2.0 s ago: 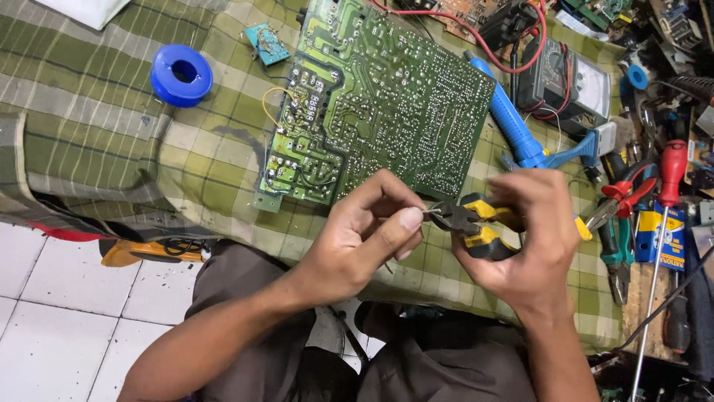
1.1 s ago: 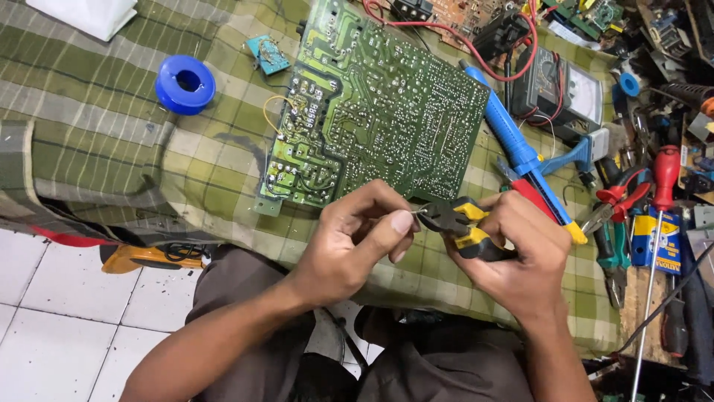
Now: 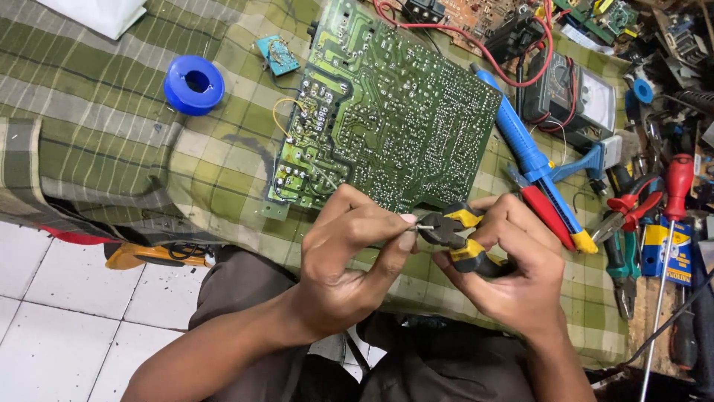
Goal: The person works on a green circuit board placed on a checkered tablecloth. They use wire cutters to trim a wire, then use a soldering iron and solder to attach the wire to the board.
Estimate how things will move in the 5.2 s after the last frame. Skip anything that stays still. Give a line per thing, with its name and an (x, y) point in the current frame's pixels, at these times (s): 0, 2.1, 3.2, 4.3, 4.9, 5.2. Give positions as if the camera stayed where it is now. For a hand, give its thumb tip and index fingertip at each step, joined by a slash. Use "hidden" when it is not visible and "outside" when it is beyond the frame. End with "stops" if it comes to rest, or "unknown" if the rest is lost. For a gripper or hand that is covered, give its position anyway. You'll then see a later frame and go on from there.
yellow and black wire cutters: (464, 237) (469, 231) (475, 242) (476, 245) stops
thin white wire: (415, 228) (374, 194) (426, 229) (428, 228) (324, 188) (335, 197)
right hand: (435, 249)/(468, 255) (443, 244)/(481, 258) (449, 254)/(490, 263) (453, 252)/(503, 242) (452, 257)/(479, 224) (453, 256)/(493, 260)

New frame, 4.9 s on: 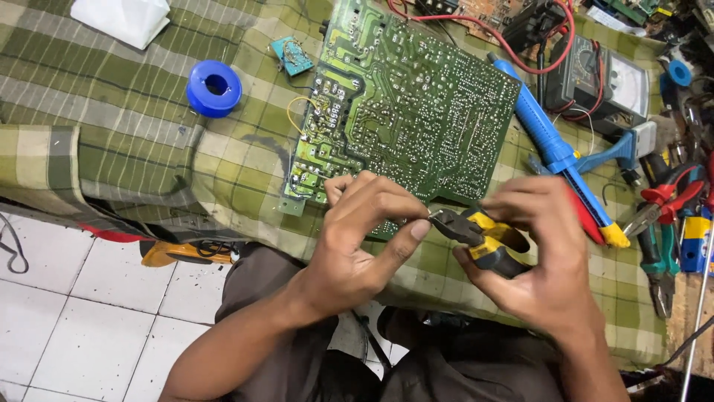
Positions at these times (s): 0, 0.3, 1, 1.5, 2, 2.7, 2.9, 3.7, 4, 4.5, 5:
yellow and black wire cutters: (483, 237) (485, 237) (483, 236) (484, 241) (487, 241) (477, 240) (480, 239) (477, 267) (486, 264) (493, 270) (480, 271)
thin white wire: (328, 179) (339, 187) (338, 184) (322, 175) (331, 185) (340, 192) (351, 205) (358, 210) (364, 216) (437, 251) (362, 214)
left hand: (426, 228)/(426, 222) (424, 232)/(424, 225) (422, 224)/(423, 222) (426, 231)/(423, 225) (426, 231)/(428, 225) (422, 233)/(417, 233) (418, 235)/(404, 254) (414, 245)/(400, 257) (433, 249)/(418, 257) (433, 263)/(406, 286) (423, 249)/(406, 256)
right hand: (460, 247)/(487, 213) (461, 246)/(502, 249) (458, 243)/(502, 247) (462, 252)/(481, 206) (461, 251)/(482, 222) (454, 250)/(500, 262) (461, 248)/(499, 254) (455, 285)/(481, 286) (467, 278)/(490, 270) (477, 279)/(507, 282) (460, 288)/(491, 290)

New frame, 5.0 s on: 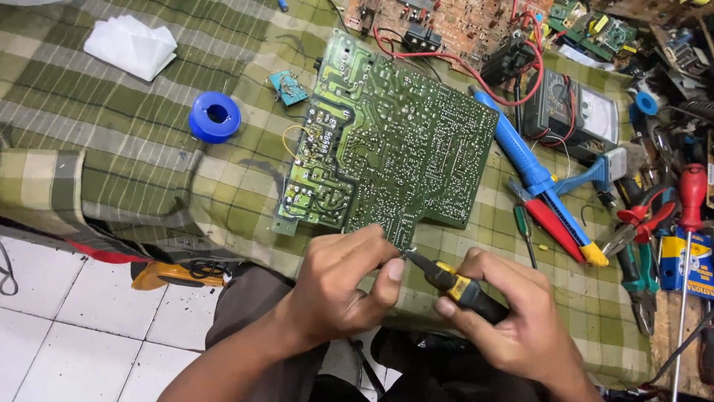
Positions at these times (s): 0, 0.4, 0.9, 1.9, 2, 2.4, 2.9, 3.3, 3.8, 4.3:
yellow and black wire cutters: (455, 285) (458, 271) (469, 285) (449, 276) (445, 275) (437, 276) (437, 274) (437, 274) (443, 276) (450, 281)
thin white wire: (344, 231) (337, 236) (409, 270) (385, 245) (383, 242) (387, 245) (387, 241) (389, 241) (337, 226) (339, 233)
left hand: (397, 262)/(385, 270) (402, 257)/(393, 264) (401, 282)/(393, 290) (376, 254)/(376, 261) (374, 252)/(375, 260) (379, 253)/(381, 257) (377, 251)/(380, 253) (379, 253)/(382, 253) (382, 253)/(384, 254) (387, 262)/(390, 259)
right hand: (437, 301)/(466, 303) (447, 281)/(472, 280) (453, 298)/(481, 294) (438, 299)/(454, 291) (434, 301)/(453, 289) (424, 301)/(447, 290) (422, 302)/(446, 289) (420, 301)/(446, 288) (420, 295)/(459, 290) (427, 293)/(433, 259)

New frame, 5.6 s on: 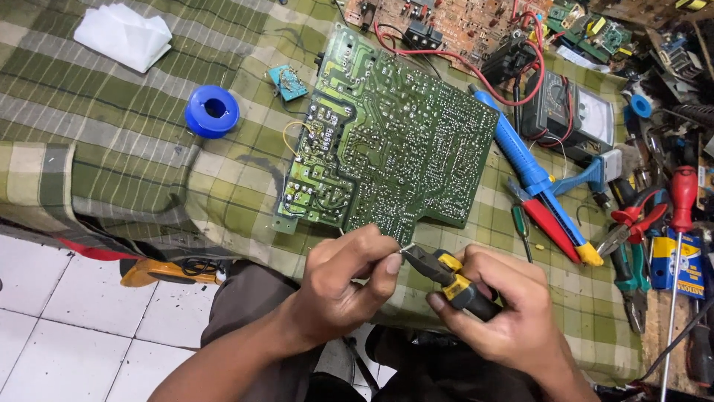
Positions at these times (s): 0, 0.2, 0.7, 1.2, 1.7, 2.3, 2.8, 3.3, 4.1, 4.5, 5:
yellow and black wire cutters: (453, 280) (455, 281) (464, 279) (452, 281) (454, 269) (492, 207) (506, 223) (504, 216) stops
thin white wire: (343, 232) (342, 234) (348, 240) (344, 238) (347, 235) (352, 248) (350, 244) (352, 247) (359, 256) (359, 257) (355, 250)
left hand: (394, 258)/(395, 258) (396, 261)/(396, 260) (404, 270)/(402, 264) (398, 267)/(395, 267) (398, 260)/(388, 277) (413, 282)/(403, 286) (425, 284)/(409, 290) (429, 289)/(411, 291) (429, 312)/(421, 313) (429, 314)/(420, 316) (427, 314)/(415, 308)
right hand: (427, 295)/(486, 304) (435, 294)/(459, 267) (444, 295)/(458, 253) (429, 304)/(467, 296) (426, 293)/(464, 278) (480, 221)/(513, 232) (479, 243)/(491, 221) (456, 283)/(455, 277) (457, 310)/(459, 323) (466, 326)/(463, 318) (451, 306)/(453, 302)

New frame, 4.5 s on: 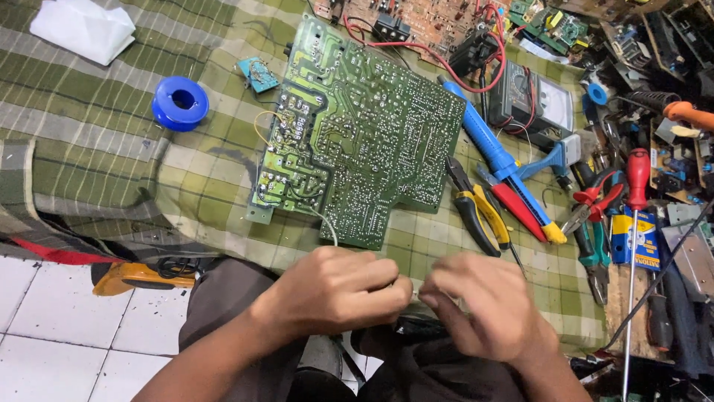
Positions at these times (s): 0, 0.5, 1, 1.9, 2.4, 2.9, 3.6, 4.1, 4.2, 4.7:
thin white wire: (334, 237) (330, 230) (322, 230) (318, 224) (328, 228) (323, 226) (322, 227) (323, 224) (325, 224) (327, 228)
left hand: (402, 287)/(394, 290) (400, 286)/(389, 282) (391, 267)/(387, 279) (392, 256)/(384, 267) (395, 269)/(382, 277) (392, 266)/(381, 273) (394, 264)/(384, 274) (389, 266)/(379, 272) (391, 269)/(379, 273) (399, 288)/(384, 280)
right hand: (436, 295)/(434, 290) (424, 280)/(425, 275) (418, 282)/(419, 287) (415, 264)/(412, 268) (426, 272)/(422, 267) (415, 271)/(420, 259) (415, 262)/(419, 274) (419, 272)/(414, 262) (424, 276)/(417, 267) (423, 282)/(427, 273)

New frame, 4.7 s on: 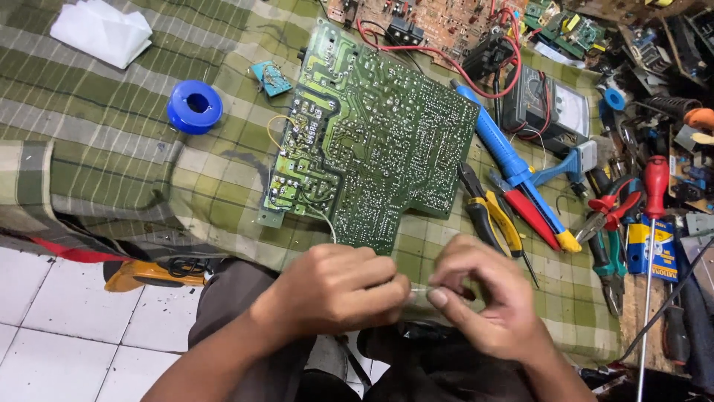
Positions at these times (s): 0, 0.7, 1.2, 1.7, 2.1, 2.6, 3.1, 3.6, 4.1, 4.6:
thin white wire: (334, 236) (332, 237) (339, 235) (342, 238) (344, 240) (330, 237) (330, 236) (329, 238) (161, 85) (270, 153)
blue solder spool: (194, 106) (194, 106) (194, 106) (194, 106) (194, 106) (194, 106) (194, 106) (194, 106) (187, 112) (269, 139)
left hand: (405, 298)/(390, 289) (404, 278)/(398, 287) (406, 286)/(394, 288) (408, 290)/(389, 299) (414, 301)/(397, 297) (400, 284)/(398, 287) (401, 278)/(424, 265) (391, 275)/(419, 254) (228, 133)/(156, 99) (281, 164)/(243, 137)
right hand: (430, 292)/(434, 283) (428, 284)/(431, 284) (446, 280)/(445, 279) (434, 276)/(439, 301) (429, 290)/(439, 303) (433, 290)/(436, 274) (472, 230)/(500, 213) (479, 222)/(506, 203) (478, 239)/(494, 214) (490, 249)/(496, 221)

